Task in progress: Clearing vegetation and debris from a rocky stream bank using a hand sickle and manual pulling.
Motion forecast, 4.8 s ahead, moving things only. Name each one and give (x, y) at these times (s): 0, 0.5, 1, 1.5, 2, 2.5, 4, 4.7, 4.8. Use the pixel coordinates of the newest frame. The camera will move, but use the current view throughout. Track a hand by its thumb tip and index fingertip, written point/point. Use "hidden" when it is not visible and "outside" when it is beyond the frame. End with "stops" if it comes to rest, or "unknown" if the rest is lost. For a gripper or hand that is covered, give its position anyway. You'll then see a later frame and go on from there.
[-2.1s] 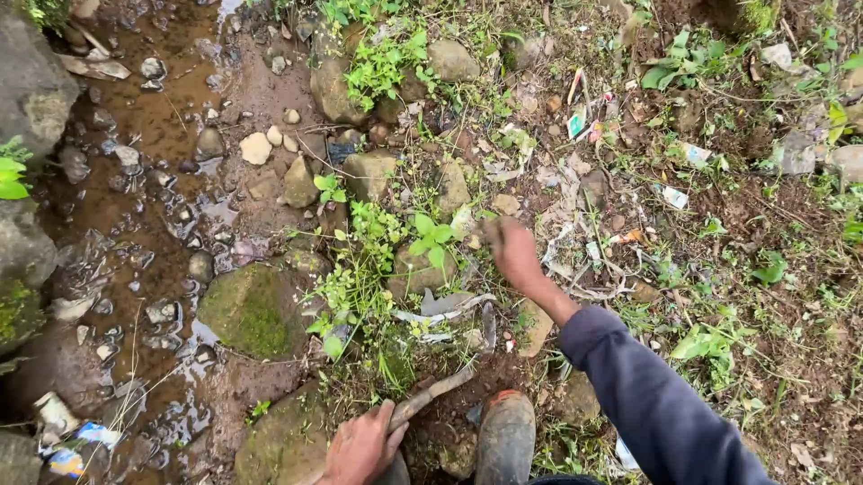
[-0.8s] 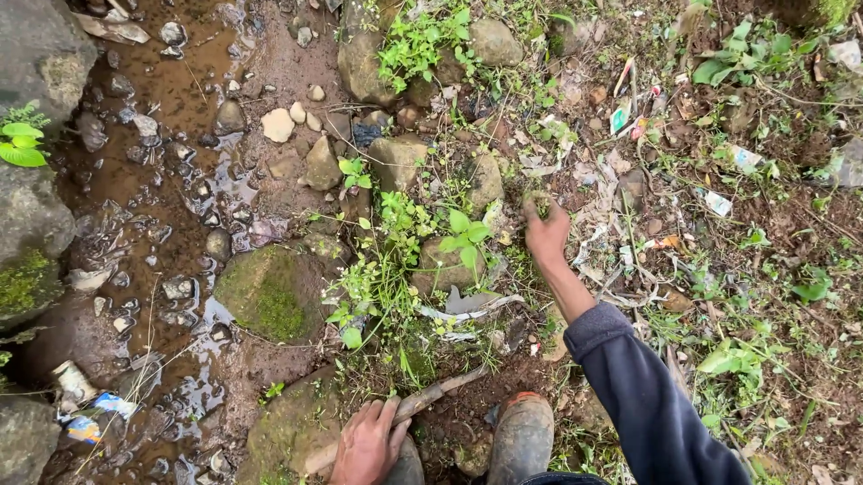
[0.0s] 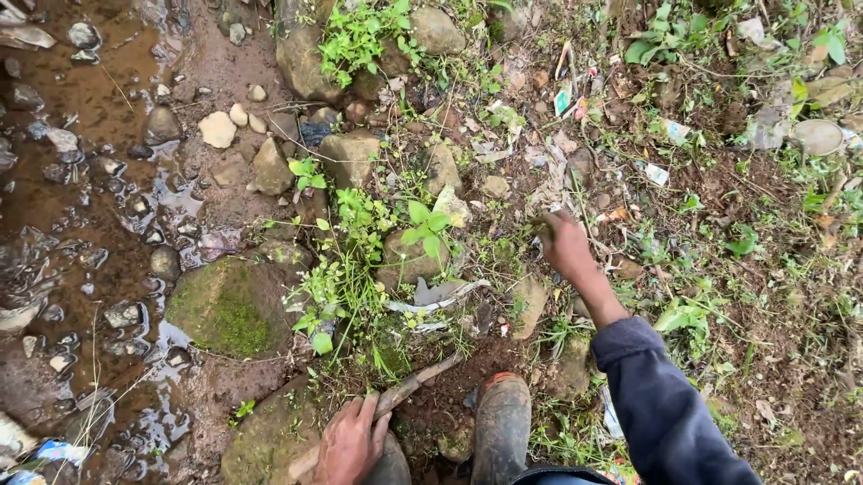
right hand: (541, 231)/(533, 224) (522, 231)/(531, 234) (492, 245)/(508, 220) (572, 212)/(569, 210) (466, 246)/(470, 238) (540, 250)/(566, 214) (489, 242)/(493, 247) (486, 226)/(484, 213) (493, 220)/(493, 217)

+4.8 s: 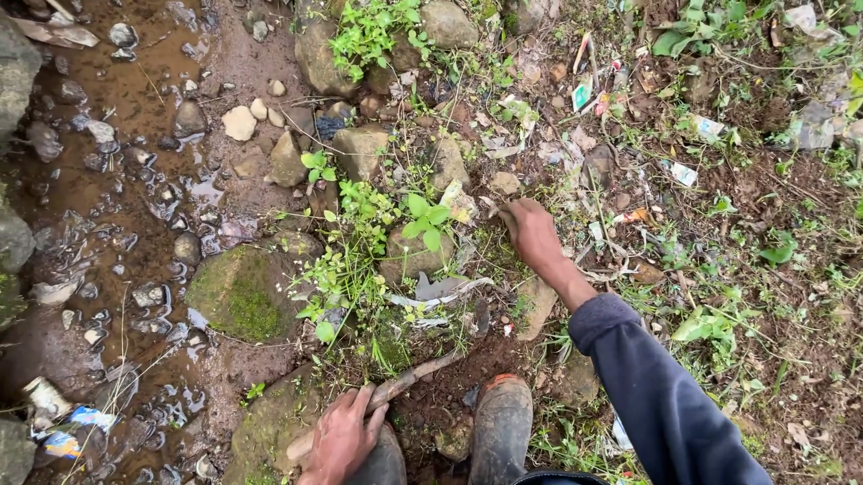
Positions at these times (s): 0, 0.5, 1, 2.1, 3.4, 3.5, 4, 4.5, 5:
hand sickle with wooden handle: (411, 376) (414, 376) (409, 377) (412, 375) (404, 382) (402, 381) (394, 387) (392, 388) (382, 393)
broad-leaved green seedling: (426, 221) (426, 221) (426, 221) (426, 221) (427, 218) (421, 225) (461, 187) (480, 217) (471, 220)
left hand: (384, 407)/(371, 386) (385, 408)/(373, 389) (385, 408)/(372, 386) (383, 407)/(373, 383) (380, 417)/(368, 398) (378, 417)/(364, 393) (372, 425)/(355, 407) (370, 427)/(352, 408) (361, 429)/(343, 417)
right hand: (501, 217)/(501, 215) (542, 214)/(550, 214) (521, 221)/(525, 241) (522, 262)/(536, 254) (527, 225)/(524, 216) (495, 225)/(494, 217) (449, 210)/(439, 202) (443, 217)/(455, 240) (450, 225)/(460, 248)

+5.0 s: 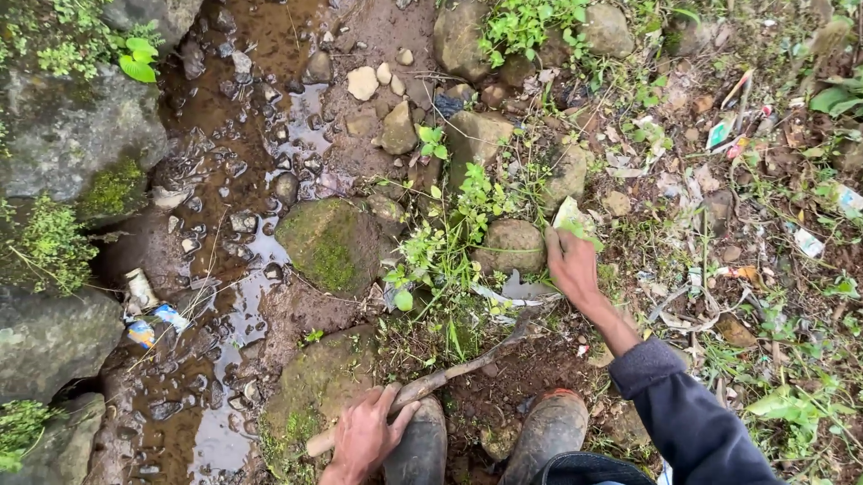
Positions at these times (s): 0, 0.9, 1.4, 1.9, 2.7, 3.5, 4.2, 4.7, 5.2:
hand sickle with wooden handle: (442, 376) (471, 374) (460, 375) (466, 370) (465, 371) (468, 370) (468, 370) (466, 365) (474, 367)
broad-leaved green seedling: (580, 233) hidden hidden (692, 309) stops
pale yellow-white wrapper: (570, 216) (570, 216) (570, 216) (570, 216) (570, 216) hidden hidden (562, 212) (592, 223)
small-leaved green weed tuft: (480, 193) (480, 193) (494, 192) (558, 151) hidden hidden hidden hidden hidden
left hand: (417, 405)/(400, 387) (445, 396)/(428, 379) (434, 401)/(416, 381) (440, 395)/(422, 375) (442, 395)/(424, 378) (441, 395)/(427, 372) (443, 393)/(427, 370) (440, 392)/(424, 377) (442, 391)/(428, 378)
right hand: (551, 232)/(554, 257) (492, 239)/(459, 222) (494, 199)/(506, 214) (576, 124)/(597, 163) (536, 188)/(550, 216) (522, 206)/(557, 227) (533, 208)/(543, 223) (544, 226)/(551, 250) (566, 181)/(566, 193)

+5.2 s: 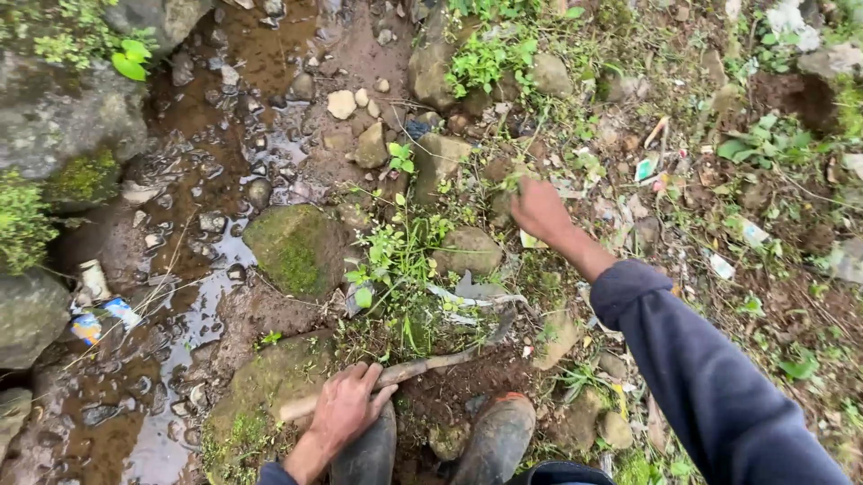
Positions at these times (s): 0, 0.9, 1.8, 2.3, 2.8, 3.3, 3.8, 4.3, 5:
clump of grassy weeds: (401, 256) (401, 256) (401, 256) (401, 256) (401, 256) (379, 263) (366, 272) (389, 270) (386, 273)
right hand: (512, 192)/(513, 203) (461, 182)/(456, 187) (444, 224)/(444, 236) (451, 188)/(444, 194) (400, 244)/(394, 231) (403, 259)/(395, 261) (350, 300)/(368, 317) (409, 265)/(431, 254) (417, 271)/(407, 254)

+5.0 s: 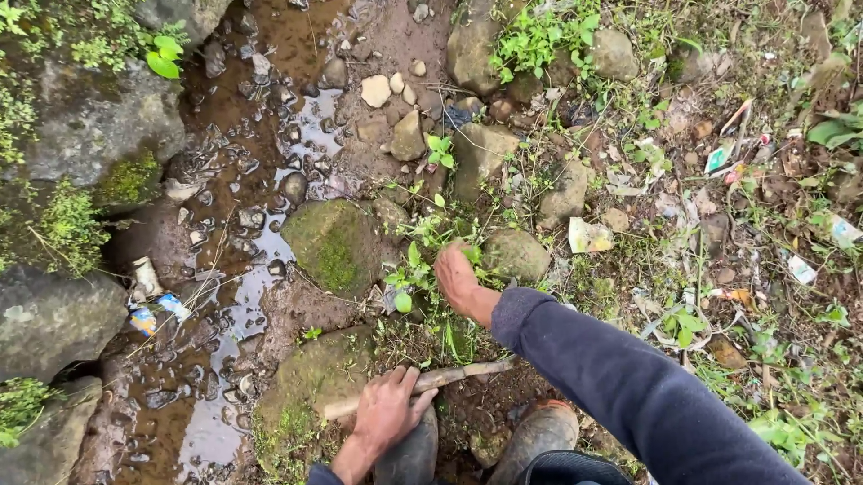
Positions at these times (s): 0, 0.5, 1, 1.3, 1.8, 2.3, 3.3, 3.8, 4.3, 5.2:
hand sickle with wooden handle: (458, 373) (457, 370) (462, 374) (460, 370) (460, 370) (460, 368) (415, 333) (400, 340) (357, 391) (360, 358)
clump of grassy weeds: (429, 273) (425, 265) (399, 311) (420, 273) (437, 236) (430, 275) (409, 266) (416, 274) (365, 315) (434, 294)
left hand: (434, 391)/(419, 374) (432, 389)/(417, 376) (435, 391)/(415, 373) (435, 389)/(419, 374) (435, 391)/(418, 368) (434, 389)/(418, 371) (401, 358)/(388, 381) (390, 354)/(374, 396) (345, 422)/(347, 405) (344, 404)/(314, 414)
right hand: (461, 271)/(450, 253) (459, 270)/(474, 270) (417, 305)/(407, 307) (438, 281)/(420, 271) (429, 267)/(421, 239) (439, 265)/(453, 269) (438, 238)/(442, 249) (451, 259)/(445, 268) (410, 288)/(391, 294) (443, 268)/(439, 269)

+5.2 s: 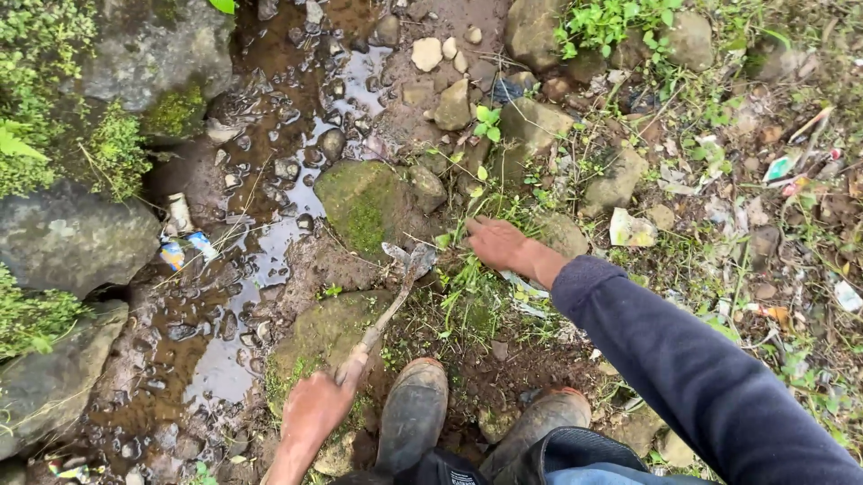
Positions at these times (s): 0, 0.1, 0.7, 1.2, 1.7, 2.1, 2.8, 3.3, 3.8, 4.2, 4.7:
hand sickle with wooden handle: (382, 322) (382, 321) (385, 316) (380, 317) (385, 310) (379, 312) (376, 308) (376, 302) (424, 251) (514, 297) (495, 298)
clump of grassy weeds: (467, 267) (461, 259) (457, 251) (457, 254) (515, 99) (473, 190) (464, 176) (465, 235) (833, 262) (852, 444) (758, 390)
long white plastic strip: (526, 286) (526, 286) (526, 286) (526, 286) (514, 212) (491, 217) hidden hidden hidden hidden hidden
left hand: (361, 363)/(331, 369) (360, 360)/(340, 408) (358, 362)/(340, 404) (354, 366)/(338, 406) (363, 354)/(347, 398) (356, 360)/(333, 359) (352, 356)/(339, 397) (352, 351)/(335, 392) (396, 311)/(376, 338) (481, 337)/(454, 352) (462, 336)/(444, 332)
right hand: (475, 245)/(469, 245) (483, 243)/(460, 240) (488, 252)/(475, 256) (482, 262)/(481, 265) (550, 150)/(532, 117) (499, 204)/(491, 192) (494, 202)/(477, 180) (489, 230)/(475, 237) (788, 300)/(801, 281) (810, 439)/(820, 460) (632, 353)/(666, 331)

